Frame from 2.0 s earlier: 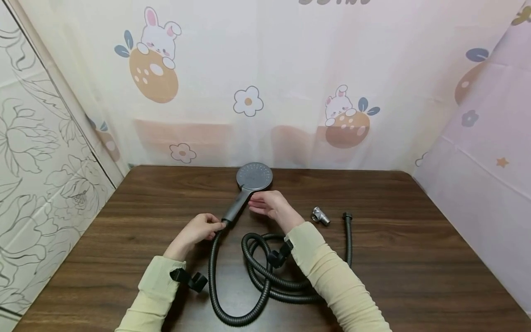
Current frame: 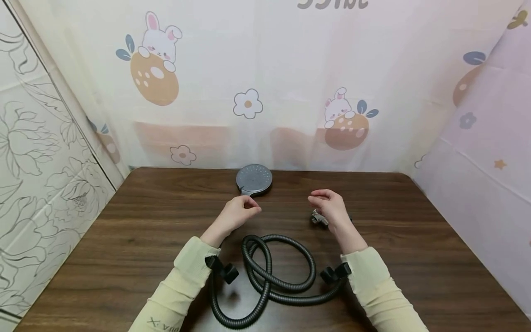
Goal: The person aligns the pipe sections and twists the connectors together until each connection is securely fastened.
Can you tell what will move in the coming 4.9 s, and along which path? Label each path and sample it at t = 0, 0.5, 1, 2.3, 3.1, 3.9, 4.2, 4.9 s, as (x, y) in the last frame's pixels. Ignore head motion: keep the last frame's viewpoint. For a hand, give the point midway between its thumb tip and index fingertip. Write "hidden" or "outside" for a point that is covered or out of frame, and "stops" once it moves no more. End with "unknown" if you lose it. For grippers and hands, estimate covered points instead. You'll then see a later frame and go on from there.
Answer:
left hand: (267, 209) (282, 206) (294, 209) (317, 214) (323, 213) (324, 214) (326, 215) (324, 218)
right hand: (319, 196) (335, 198) (347, 203) (356, 216) (354, 221) (347, 225) (345, 228) (342, 228)

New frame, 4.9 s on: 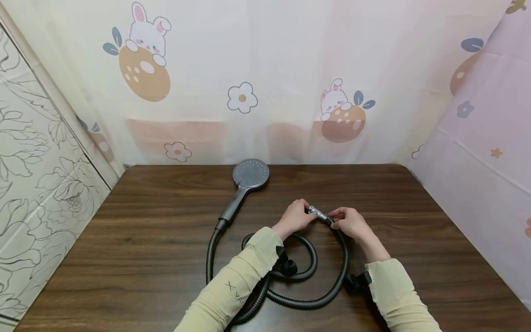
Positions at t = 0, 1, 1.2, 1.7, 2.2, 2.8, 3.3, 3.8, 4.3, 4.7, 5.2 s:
chrome angle valve connector: (317, 213) (318, 212) (316, 210) (315, 207) (314, 205) stops
left hand: (322, 213) (320, 206) (319, 204) (318, 201) stops
right hand: (340, 222) (339, 218) (339, 215) (337, 214) (334, 212) (332, 210) stops

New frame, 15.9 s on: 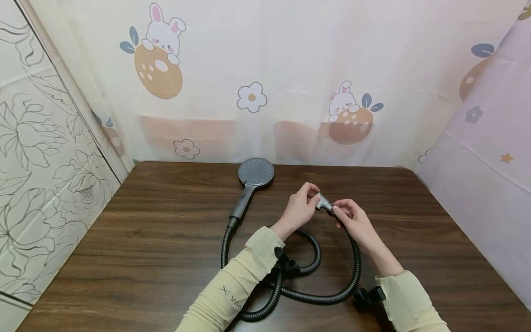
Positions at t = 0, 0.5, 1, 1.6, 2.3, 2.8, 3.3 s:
chrome angle valve connector: (323, 202) (324, 202) (323, 197) (320, 203) (318, 208) (316, 210) (315, 213)
left hand: (329, 194) (330, 195) (328, 191) (324, 197) (324, 204) (323, 208) (321, 212)
right hand: (342, 208) (340, 209) (339, 206) (341, 215) (341, 222) (339, 225) (337, 228)

